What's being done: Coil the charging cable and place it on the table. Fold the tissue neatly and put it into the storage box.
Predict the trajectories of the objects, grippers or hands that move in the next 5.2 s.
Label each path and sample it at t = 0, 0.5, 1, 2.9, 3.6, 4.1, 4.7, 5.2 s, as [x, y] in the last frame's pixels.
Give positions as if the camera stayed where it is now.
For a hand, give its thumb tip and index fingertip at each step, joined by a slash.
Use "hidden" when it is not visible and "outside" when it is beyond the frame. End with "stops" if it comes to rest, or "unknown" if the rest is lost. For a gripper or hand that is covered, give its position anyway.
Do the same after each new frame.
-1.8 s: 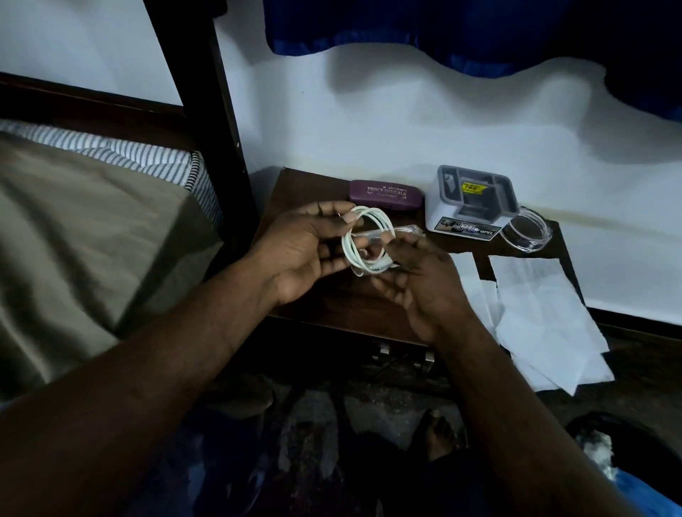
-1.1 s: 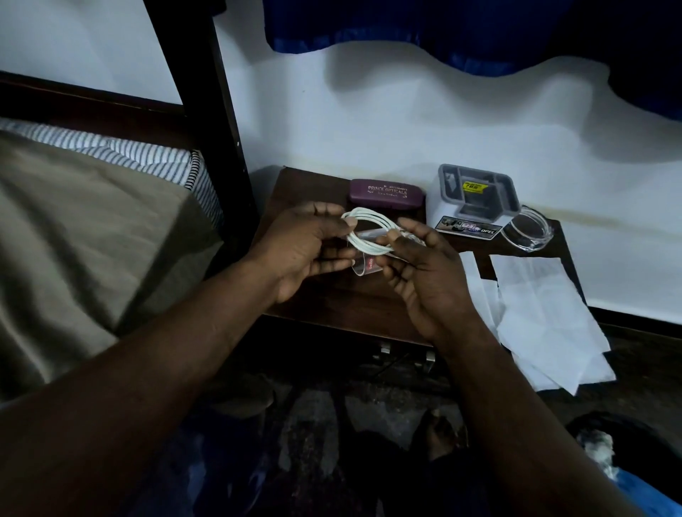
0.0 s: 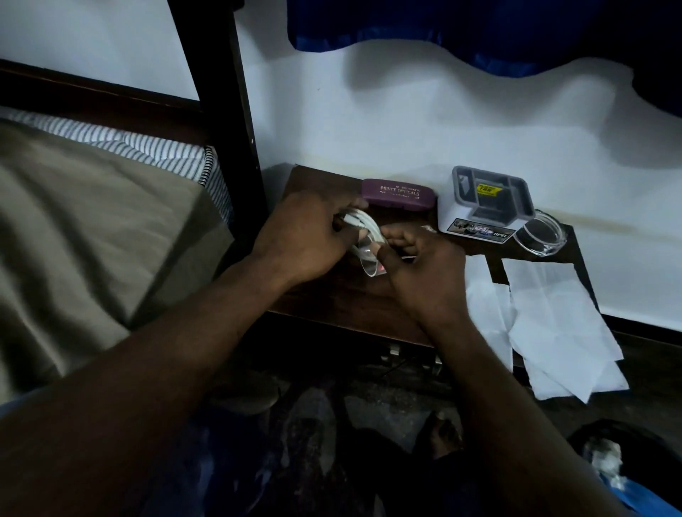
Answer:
white coiled charging cable: [362, 226] [365, 210] [352, 215] [319, 183] [327, 185] stops
left hand: [364, 227]/[369, 198] [356, 227]/[353, 228] [332, 216]/[333, 205] [297, 186]/[298, 179] [345, 220]/[351, 199] [417, 259]/[434, 247] [467, 296]/[469, 290] [478, 309]/[472, 288]
right hand: [378, 244]/[374, 231] [369, 228]/[371, 225] [353, 228]/[357, 227] [318, 175]/[326, 178] [383, 230]/[378, 224] [434, 257]/[425, 258] [499, 306]/[493, 305] [501, 315]/[499, 307]

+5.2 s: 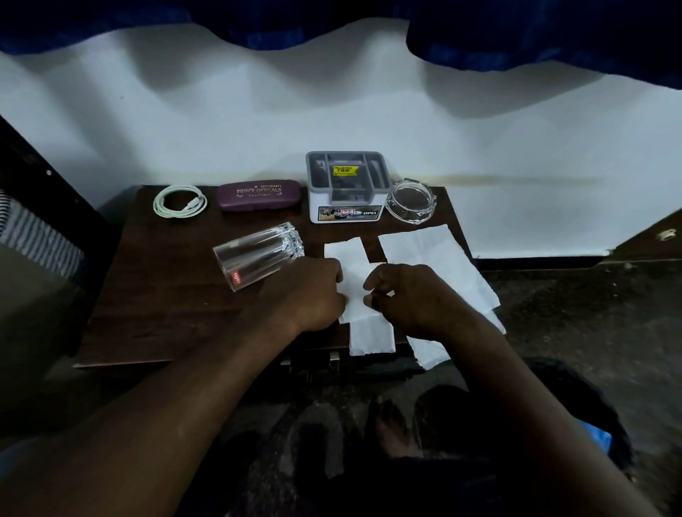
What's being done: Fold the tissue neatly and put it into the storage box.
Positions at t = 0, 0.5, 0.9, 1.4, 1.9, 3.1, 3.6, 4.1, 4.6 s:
folded white tissue: [351, 277] [351, 277] [346, 276] [346, 269] [350, 259] [353, 274] [348, 269] [331, 250] [323, 234]
folded white tissue: [372, 327] [372, 327] [372, 327] [372, 327] [372, 327] [372, 327] [372, 327] [372, 327] [364, 306]
left hand: [346, 297]/[342, 277] [344, 310]/[346, 286] [332, 302]/[330, 279] [331, 307]/[325, 295] [341, 258]/[332, 279] [350, 266]/[350, 274] [351, 252]/[345, 254] [309, 231]/[310, 229] [288, 218]/[292, 220]
right hand: [366, 299]/[366, 290] [371, 305]/[376, 292] [346, 298]/[359, 289] [354, 299]/[364, 291] [351, 279]/[361, 286] [359, 250]/[374, 275] [369, 259]/[370, 255] [364, 278]/[376, 282] [356, 307]/[369, 304]

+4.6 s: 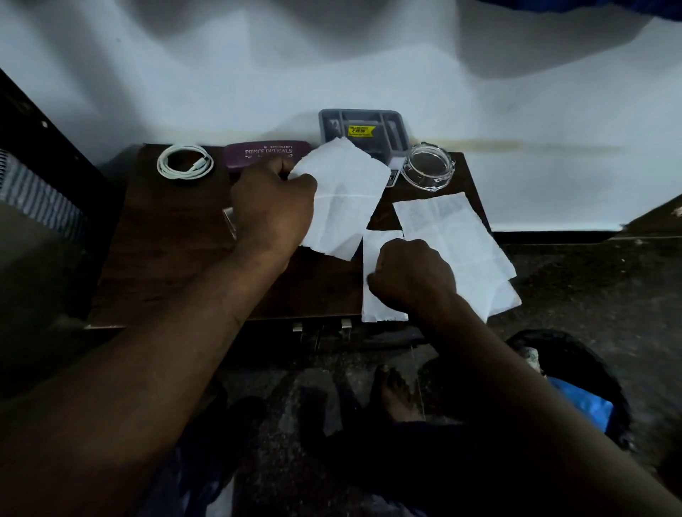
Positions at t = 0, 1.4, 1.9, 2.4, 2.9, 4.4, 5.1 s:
folded white tissue: [339, 198] [339, 207] [336, 206] [341, 215] [338, 211] [353, 225] [370, 208]
folded white tissue: [379, 274] [386, 176] [363, 187] [359, 190] [358, 193] [359, 213] [377, 202]
left hand: [305, 178]/[308, 180] [323, 196]/[313, 160] [342, 195]/[349, 193] [359, 190]/[359, 196] [359, 183]/[360, 194] [357, 204]/[362, 203] [327, 191]/[341, 200]
right hand: [372, 274]/[386, 271] [406, 187]/[406, 189] [380, 204]/[382, 209] [376, 204]/[376, 199] [371, 207]/[369, 207] [370, 196]/[370, 201] [427, 159]/[396, 176]

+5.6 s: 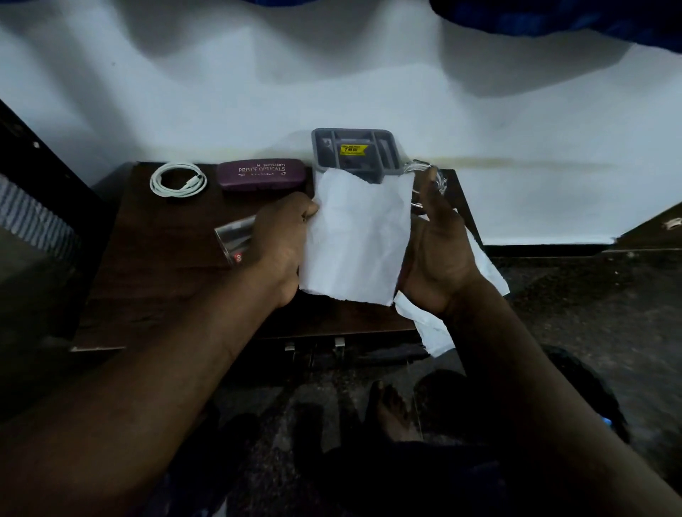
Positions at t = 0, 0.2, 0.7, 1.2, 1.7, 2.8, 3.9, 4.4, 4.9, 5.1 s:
folded white tissue: [355, 237] [350, 241] [369, 247] [360, 229] [364, 244] [362, 227] [346, 224] [352, 238] [343, 210] [352, 213]
folded white tissue: [360, 237] [356, 241] [371, 247] [362, 229] [366, 244] [364, 227] [348, 224] [355, 238] [345, 210] [354, 213]
white tissue sheet: [418, 312] [418, 312] [418, 312] [418, 312] [418, 312] [437, 306] [415, 242] [395, 250] [421, 265] [410, 273]
left hand: [317, 205]/[324, 215] [312, 202]/[318, 214] [361, 234]/[357, 222] [342, 212]/[349, 208] [368, 228]/[373, 225] [351, 206]/[355, 216] [345, 210]/[353, 211] [350, 222]/[358, 224] [331, 191]/[321, 207] [348, 199]/[343, 201]
right hand: [425, 169]/[374, 185] [409, 180]/[363, 199] [372, 222]/[375, 221] [425, 225]/[430, 237] [437, 293]/[445, 279] [395, 300]/[417, 280] [435, 208]/[420, 188] [405, 234]/[401, 222] [393, 228]/[414, 239] [402, 243]/[422, 250]

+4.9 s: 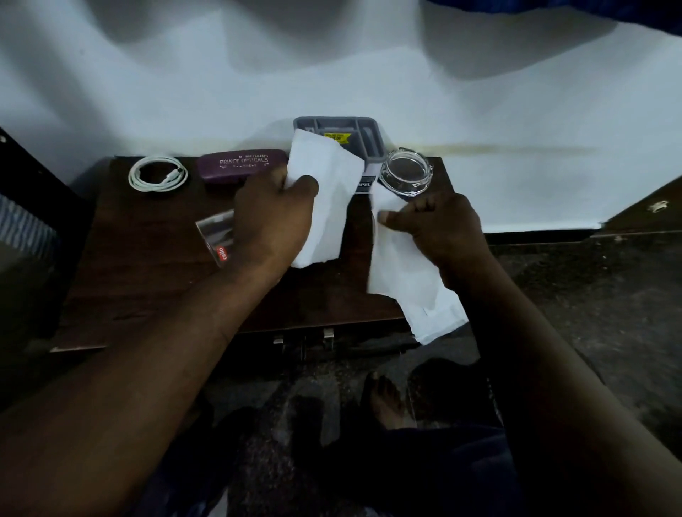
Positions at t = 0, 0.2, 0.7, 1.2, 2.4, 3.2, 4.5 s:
folded white tissue: [324, 198] [332, 201] [350, 223] [355, 241] [352, 230] [347, 225] [353, 225]
folded white tissue: [326, 198] [334, 201] [353, 223] [358, 241] [354, 230] [347, 225] [353, 225]
white tissue sheet: [402, 250] [392, 260] [382, 230] [393, 247] [366, 234] [352, 225] [357, 225]
left hand: [311, 179]/[303, 196] [327, 186]/[323, 189] [330, 200]/[346, 189] [328, 213]/[356, 208] [343, 202]/[342, 196] [342, 193]/[332, 168] [343, 217]/[340, 192]
right hand: [377, 215]/[398, 226] [386, 231]/[407, 237] [398, 198]/[381, 182] [432, 139]/[384, 162] [396, 190]/[395, 180] [358, 221]/[355, 201] [372, 223]/[371, 208]

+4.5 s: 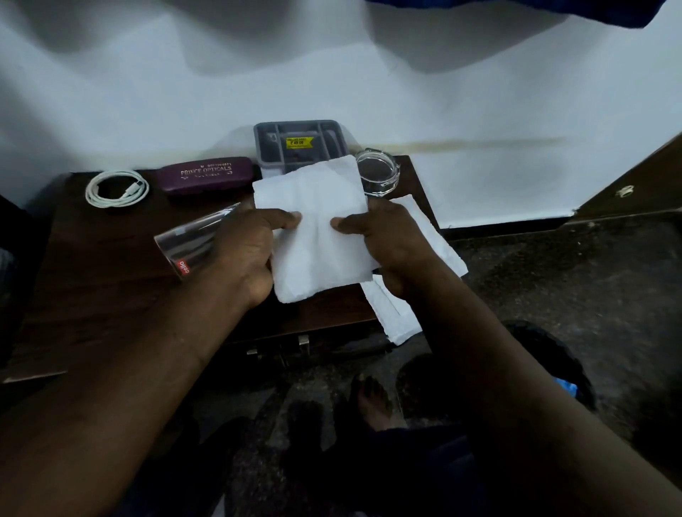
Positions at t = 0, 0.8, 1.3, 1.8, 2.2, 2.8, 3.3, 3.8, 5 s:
folded white tissue: [317, 229] [324, 227] [315, 224] [312, 221] [321, 210] [330, 230] [386, 232] [416, 224] [405, 257]
folded white tissue: [317, 229] [324, 227] [315, 224] [312, 221] [321, 210] [330, 230] [386, 232] [416, 224] [405, 257]
white tissue sheet: [319, 229] [326, 227] [317, 224] [314, 220] [323, 210] [332, 230] [388, 232] [418, 224] [405, 257]
stack of white tissues: [403, 288] [403, 288] [403, 288] [403, 288] [403, 288] [403, 288] [403, 288] [403, 288] [413, 272]
left hand: [304, 222]/[301, 197] [314, 210]/[312, 204] [307, 220]/[301, 207] [310, 206]/[301, 204] [317, 203]/[306, 205] [323, 235]/[318, 222] [377, 246]/[378, 237] [409, 235]/[408, 228] [372, 245]/[366, 248]
right hand: [335, 226]/[334, 211] [336, 218]/[340, 207] [326, 225]/[334, 210] [323, 225]/[338, 211] [322, 207]/[340, 202] [412, 219]/[424, 230] [452, 236]/[452, 236] [446, 201]/[443, 224] [423, 262]/[454, 256]

